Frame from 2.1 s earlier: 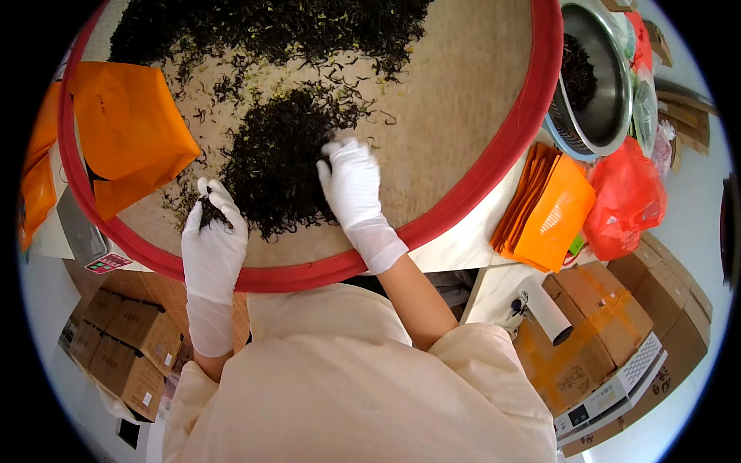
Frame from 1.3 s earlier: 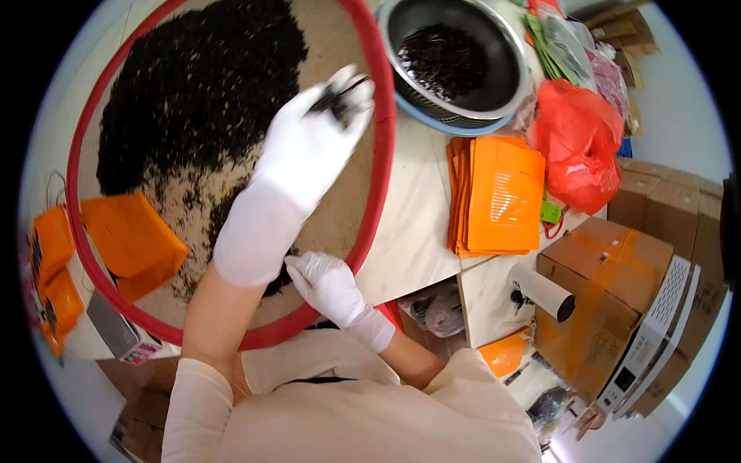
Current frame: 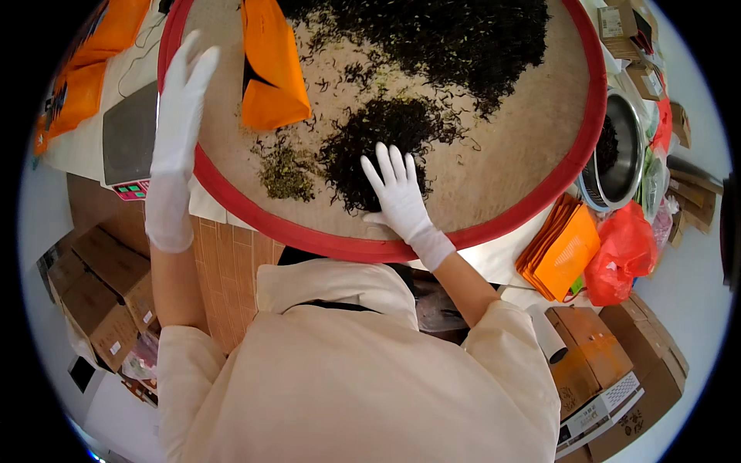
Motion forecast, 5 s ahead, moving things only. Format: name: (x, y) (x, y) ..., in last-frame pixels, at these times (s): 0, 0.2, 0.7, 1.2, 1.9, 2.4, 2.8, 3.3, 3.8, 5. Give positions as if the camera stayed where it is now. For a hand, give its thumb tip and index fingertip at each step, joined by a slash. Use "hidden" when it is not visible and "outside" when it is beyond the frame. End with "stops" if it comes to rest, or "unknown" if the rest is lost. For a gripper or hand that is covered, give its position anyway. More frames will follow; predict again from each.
orange foil pouch: (271, 67) (271, 67) (276, 65) (277, 59) (275, 55) (277, 54) (276, 57) (272, 55) (275, 60) (249, 104)
single dark tea stem: hidden hidden hidden hidden (378, 136) (396, 139) hidden hidden hidden hidden
left hand: (208, 49)/(197, 32) (241, 38)/(229, 19) (254, 33)/(253, 20) (258, 34)/(256, 23) (248, 28)/(241, 18) (257, 27)/(244, 17) (255, 26)/(241, 17) (236, 26)/(230, 31) (253, 29)/(244, 22) (196, 93)/(207, 95)
right hand: (370, 215)/(368, 153) (368, 180)/(364, 113) (384, 164)/(379, 115) (346, 140)/(354, 137) (391, 135)/(372, 124) (408, 142)/(381, 128) (417, 164)/(419, 157) (624, 162)/(631, 165) (352, 156)/(356, 121) (392, 178)/(380, 115)

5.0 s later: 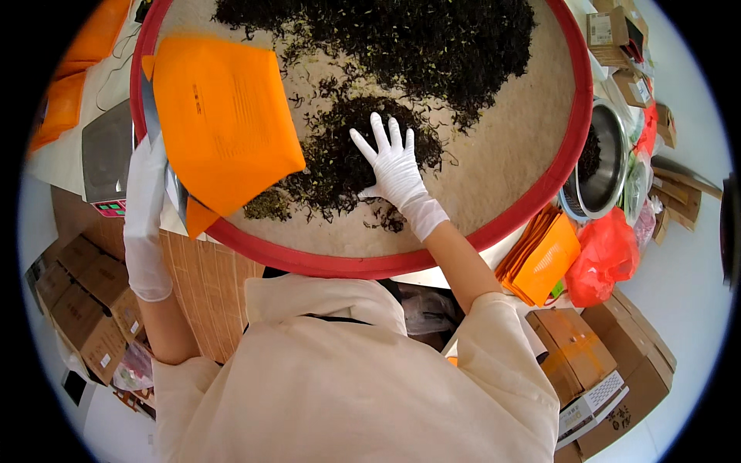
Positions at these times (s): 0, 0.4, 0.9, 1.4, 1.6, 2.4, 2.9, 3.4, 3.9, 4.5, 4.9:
orange foil pouch: (220, 127) (216, 135) (292, 108) (318, 123) (304, 118) (262, 97) stops
single dark tea stem: hidden hidden hidden hidden hidden hidden (323, 166) (378, 175) (385, 177) (427, 159) (555, 146)
large handful of dark tea leaves: hidden (368, 163) (410, 188) (424, 173) (401, 165) (333, 148) (356, 153) (377, 166) (389, 170) (406, 174) (415, 189)
left hand: (164, 125)/(177, 122) (168, 144)/(176, 138) (284, 106)/(288, 105) (350, 124)/(346, 107) (318, 119)/(323, 87) (317, 173)/(321, 159) (311, 172)/(311, 170) (368, 180)/(371, 176) (377, 180)/(375, 177) (412, 166)/(426, 156) (546, 150)/(545, 141)
right hand: (367, 193)/(353, 131) (366, 190)/(365, 148) (435, 169)/(418, 155) (464, 143)/(434, 120) (439, 134)/(410, 114) (349, 124)/(331, 116) (387, 124)/(371, 116) (413, 137)/(394, 129) (421, 143)/(400, 135) (439, 147)/(416, 137) (445, 156)/(423, 140)

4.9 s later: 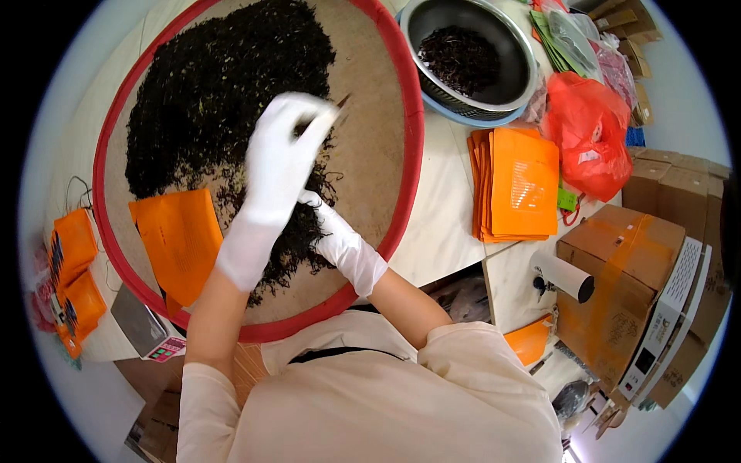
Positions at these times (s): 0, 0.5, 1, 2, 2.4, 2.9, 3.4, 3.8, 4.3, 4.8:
orange foil pouch: (179, 243) (179, 243) (179, 243) (187, 240) (228, 233) (192, 235) (200, 251) (187, 269) (168, 318) (161, 328)
large handful of dark tea leaves: (295, 231) (291, 229) (280, 249) (321, 229) (266, 217) (230, 240) hidden hidden hidden hidden
left hand: (331, 118)/(329, 111) (308, 71)/(314, 55) (137, 279)/(126, 265) (165, 227)/(164, 217) (234, 207)/(239, 207) (199, 240)/(193, 229) (176, 260)/(161, 239) (172, 292)/(155, 269) (145, 345)/(150, 339) (142, 362)/(143, 354)
right hand: (295, 191)/(278, 191) (300, 198)/(284, 198) (284, 220)/(273, 220) (324, 201)/(307, 194) (268, 195)/(251, 197) (218, 236)/(219, 229) (226, 230)/(238, 212) (194, 306)/(177, 292) (269, 202)/(262, 171) (227, 231)/(216, 217)

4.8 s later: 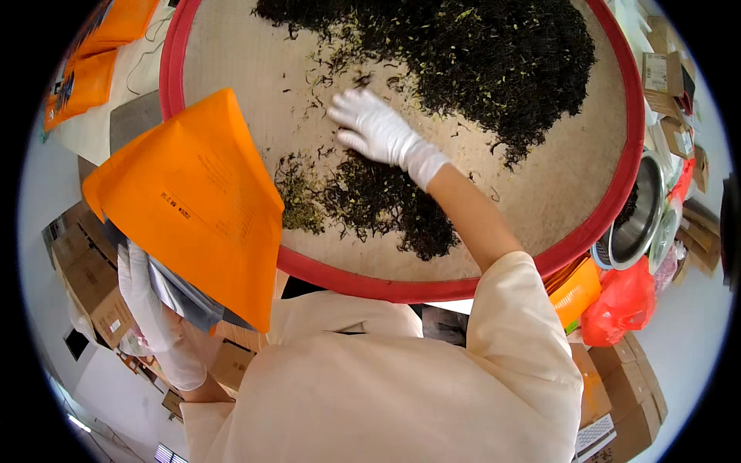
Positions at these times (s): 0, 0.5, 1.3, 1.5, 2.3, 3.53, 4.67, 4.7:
orange foil pouch: (191, 208) (211, 198) (214, 244) (215, 255) (316, 196) (199, 220) (164, 257) (163, 261)
left hand: (131, 241)/(134, 221) (150, 230)/(159, 221) (165, 259)/(157, 229) (166, 266)/(158, 235) (263, 166)/(266, 115) (138, 203)/(136, 169) (123, 301)/(122, 283) (123, 300)/(121, 282)
right hand: (342, 135)/(336, 107) (470, 192)/(487, 171) (383, 235)/(342, 191) (375, 225)/(343, 196) (481, 178)/(456, 164) (425, 195)/(462, 183) (323, 171)/(305, 153) (326, 181)/(307, 164)

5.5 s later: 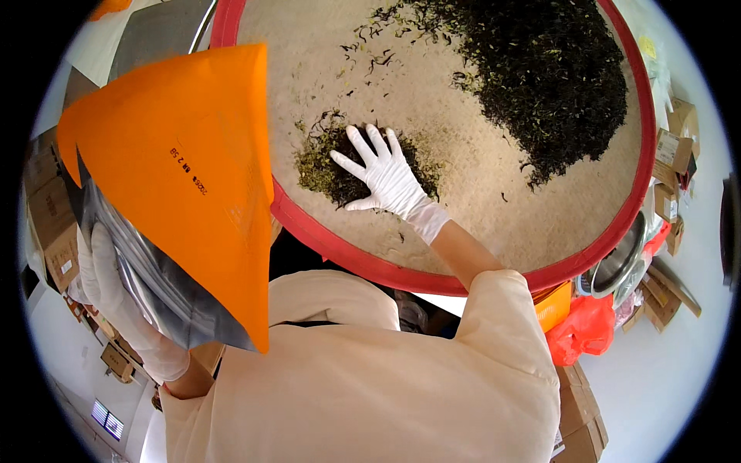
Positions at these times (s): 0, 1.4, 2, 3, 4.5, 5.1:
orange foil pouch: (176, 191) (198, 197) (211, 205) (356, 187) (170, 203) (166, 227)
left hand: (92, 232)/(95, 200) (108, 226)/(106, 196) (132, 214)/(128, 172) (291, 142)/(308, 90) (93, 229)/(94, 181) (103, 266)/(98, 233)
right hand: (352, 206)/(336, 151) (365, 214)/(372, 149) (378, 188)/(385, 162) (354, 197)/(366, 150) (386, 88)/(392, 62) (337, 148)/(319, 124)

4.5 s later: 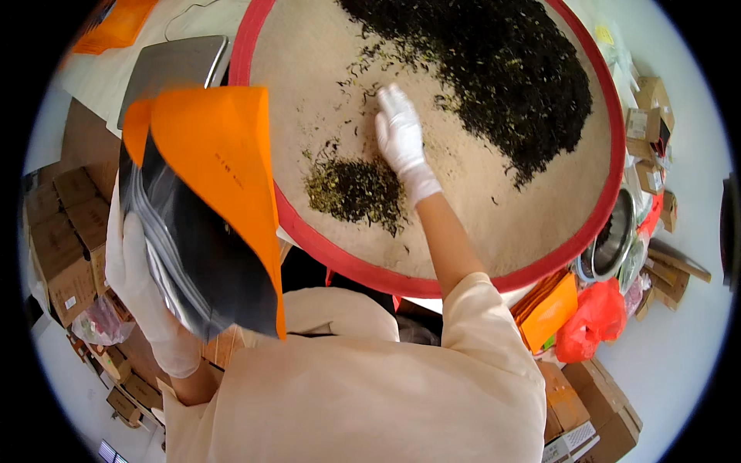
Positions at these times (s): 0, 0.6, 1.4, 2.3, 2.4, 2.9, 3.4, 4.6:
orange foil pouch: (205, 203) (191, 237) (199, 222) (202, 219) (206, 217) (319, 184) (344, 187) (222, 167)
small handful of tea leaf bits: hidden hidden hidden (359, 197) (381, 191) (449, 173) hidden hidden
left hand: (130, 215)/(131, 177) (126, 266)/(122, 238) (136, 256)/(127, 235) (121, 246)/(115, 219) (125, 238)/(117, 211) (251, 157)/(257, 106) (294, 146)/(304, 103) (143, 149)/(152, 113)
right hand: (379, 117)/(382, 93) (340, 173)/(323, 153) (369, 212)/(355, 181) (356, 202)/(352, 183) (371, 188)/(368, 173) (473, 142)/(444, 129) (367, 180)/(368, 141) (340, 187)/(350, 169)

